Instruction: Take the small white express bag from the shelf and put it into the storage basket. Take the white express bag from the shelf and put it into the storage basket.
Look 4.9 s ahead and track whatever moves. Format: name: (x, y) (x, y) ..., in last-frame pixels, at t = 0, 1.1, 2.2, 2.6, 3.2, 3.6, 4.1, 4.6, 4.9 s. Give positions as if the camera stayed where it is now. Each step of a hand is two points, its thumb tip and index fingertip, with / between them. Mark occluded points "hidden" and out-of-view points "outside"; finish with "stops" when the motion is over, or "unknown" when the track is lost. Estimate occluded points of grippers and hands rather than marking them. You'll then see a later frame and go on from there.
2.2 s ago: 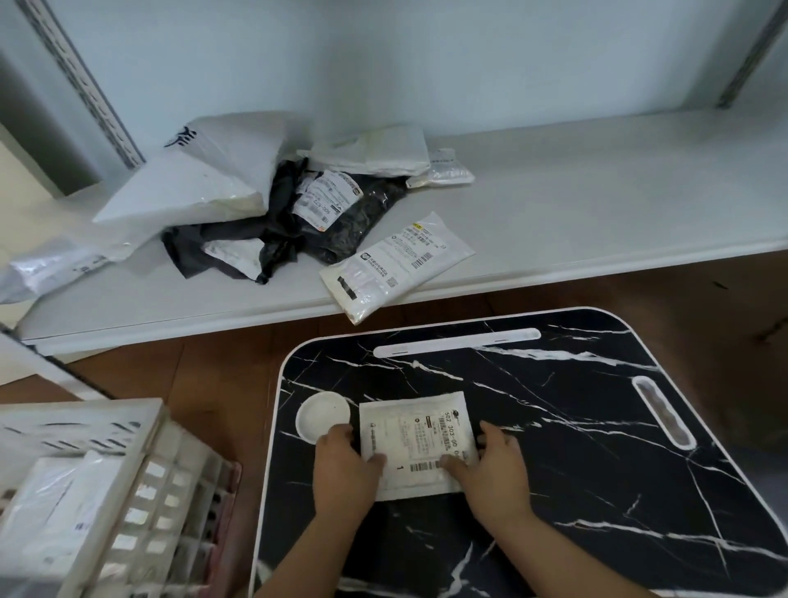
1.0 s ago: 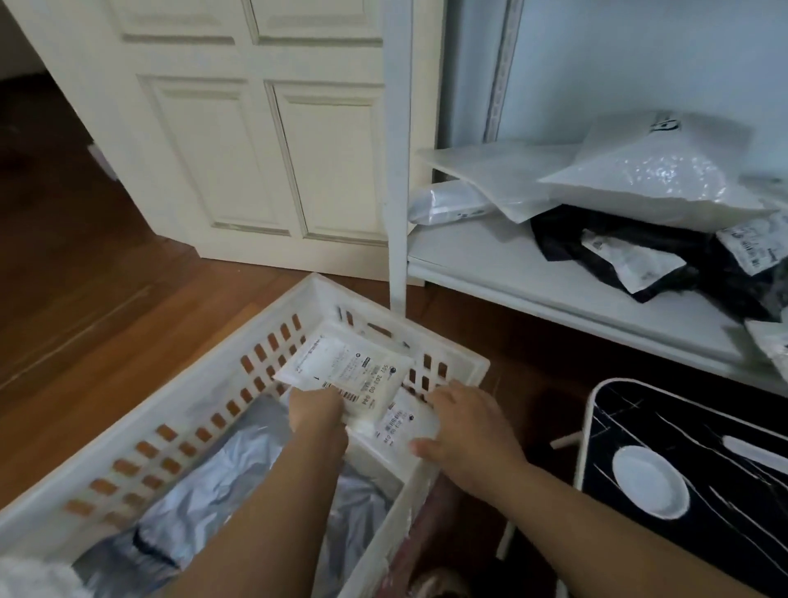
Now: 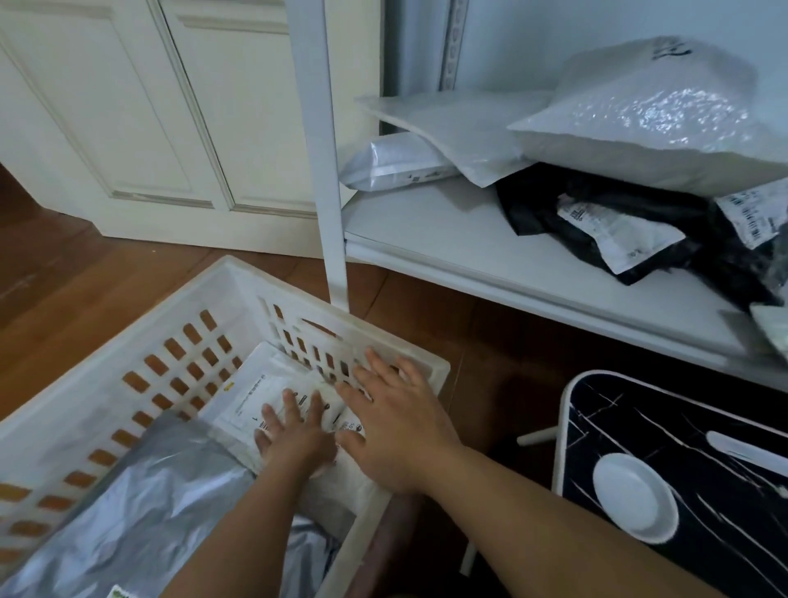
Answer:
white mailer with black Chinese lettering: (653, 113) (653, 113) outside outside outside outside outside outside outside
narrow white packet with QR codes and black mark: (776, 327) outside outside stops
left hand: (336, 431)/(312, 386) outside/(765, 286) outside outside outside outside outside outside outside
right hand: (334, 417)/(332, 363) outside unknown

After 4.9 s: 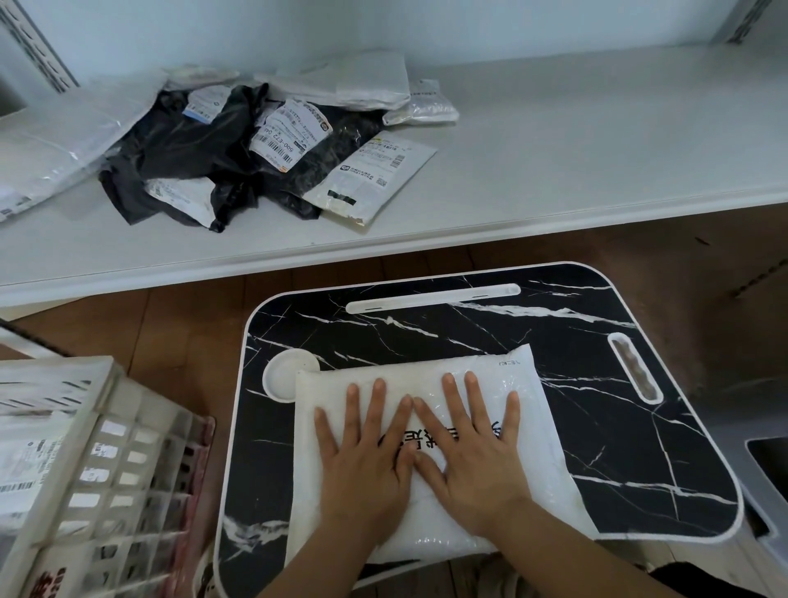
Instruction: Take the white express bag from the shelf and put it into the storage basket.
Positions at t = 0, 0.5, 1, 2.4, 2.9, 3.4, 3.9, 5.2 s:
white mailer with black Chinese lettering: (425, 456) (417, 455) (417, 454) (422, 463) (413, 458) (421, 420) (348, 381) (2, 473)
left hand: (408, 445)/(402, 400) (402, 423)/(393, 380) (402, 427)/(392, 382) (403, 548)/(371, 457) (418, 543)/(378, 431) (401, 427)/(316, 334) (263, 442)/(276, 340) outside
right hand: (415, 447)/(421, 400) (410, 418)/(411, 375) (410, 419)/(411, 380) (470, 532)/(473, 455) (481, 484)/(518, 404) (524, 411)/(507, 381) (475, 252)/(489, 216) (33, 444)/(52, 400)

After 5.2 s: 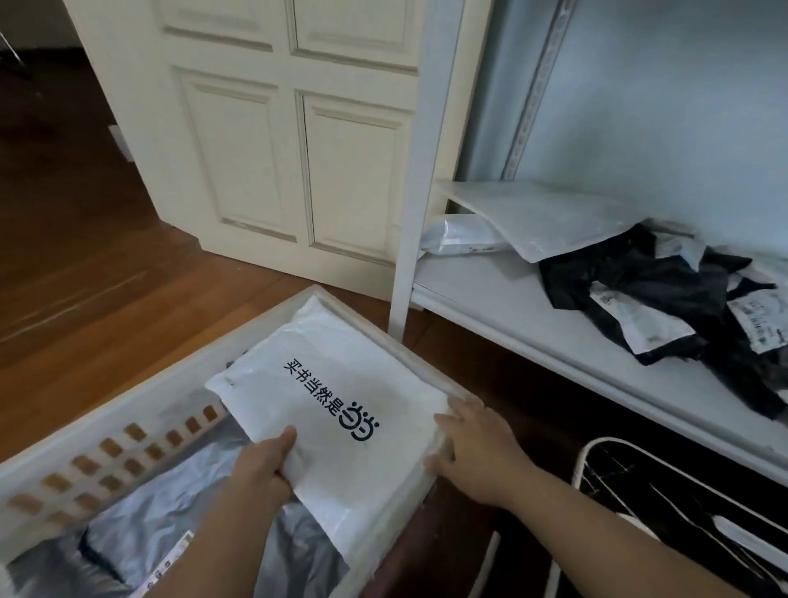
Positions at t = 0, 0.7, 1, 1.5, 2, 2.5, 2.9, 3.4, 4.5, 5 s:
white mailer with black Chinese lettering: (335, 419) (321, 446) (320, 446) (333, 420) stops
large glossy white bubble mailer: (542, 216) (542, 216) (542, 216) (542, 216) (564, 204) outside outside outside outside outside
left hand: (300, 433)/(298, 433) (392, 492)/(363, 429) (390, 504)/(361, 436) (450, 306)/(452, 305) (566, 214)/(554, 217) outside unknown
right hand: (423, 443)/(431, 407) (387, 452)/(384, 419) (385, 454)/(383, 416) (555, 433)/(558, 435) (771, 387)/(688, 341) outside outside unknown

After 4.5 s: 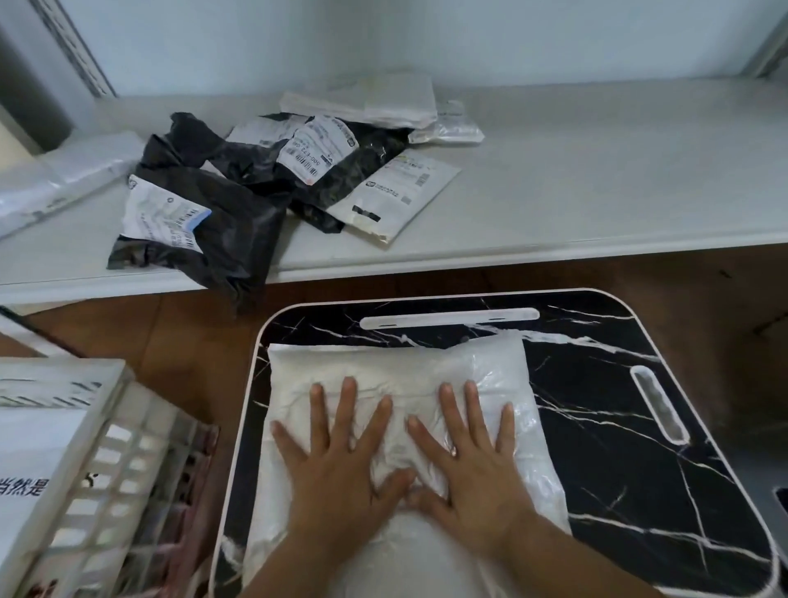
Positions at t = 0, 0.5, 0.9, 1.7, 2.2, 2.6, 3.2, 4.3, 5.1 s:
large glossy white bubble mailer: (404, 475) (402, 477) (402, 475) (402, 459) (401, 461) (402, 457) (398, 440) (370, 421) (373, 425)
left hand: (408, 461)/(382, 399) (409, 462)/(379, 406) (407, 462)/(380, 410) (394, 407)/(389, 370) (395, 402)/(389, 368) (399, 401)/(392, 361) (277, 398)/(271, 375) (380, 473)/(370, 421) (388, 386)/(382, 340)
right hand: (406, 481)/(412, 412) (404, 481)/(411, 415) (403, 481)/(411, 420) (399, 399)/(404, 364) (416, 415)/(422, 373) (432, 413)/(444, 364) (496, 380)/(511, 341) (393, 494)/(401, 422) (385, 394)/(393, 343)

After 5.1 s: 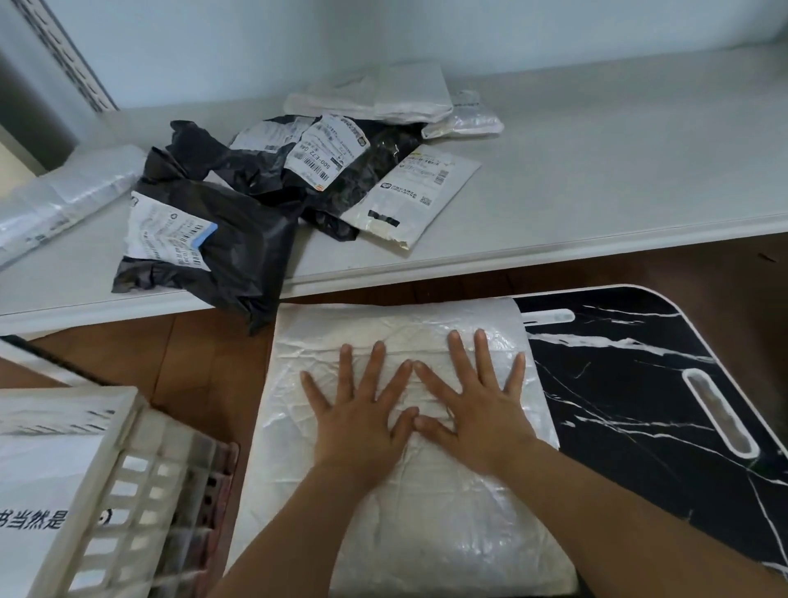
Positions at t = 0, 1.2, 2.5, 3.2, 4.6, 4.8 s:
large glossy white bubble mailer: (400, 444) (414, 420) (440, 566) hidden outside outside
left hand: (416, 404)/(407, 353) (412, 402)/(404, 359) outside/(434, 515) outside/(23, 429) unknown
right hand: (413, 414)/(418, 356) (438, 402)/(450, 344) (517, 460)/(538, 449) (555, 352)/(535, 291) outside outside

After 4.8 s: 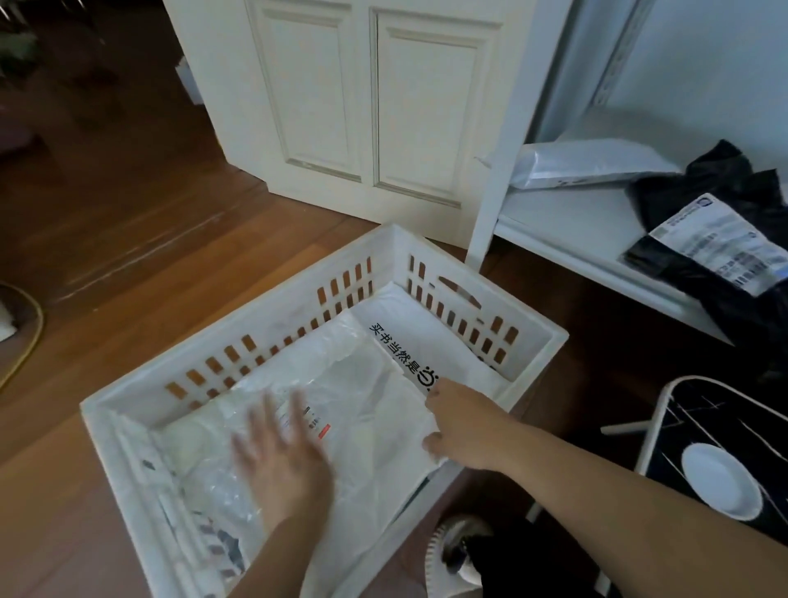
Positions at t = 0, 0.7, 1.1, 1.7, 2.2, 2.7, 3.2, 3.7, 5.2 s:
large glossy white bubble mailer: (295, 450) (286, 441) (339, 368) stops
left hand: (286, 427)/(269, 373) (407, 466)/(382, 420) (757, 317)/(703, 279) outside outside outside unknown
right hand: (421, 433)/(431, 409) (455, 386)/(468, 342) (764, 354)/(782, 323) outside outside outside unknown

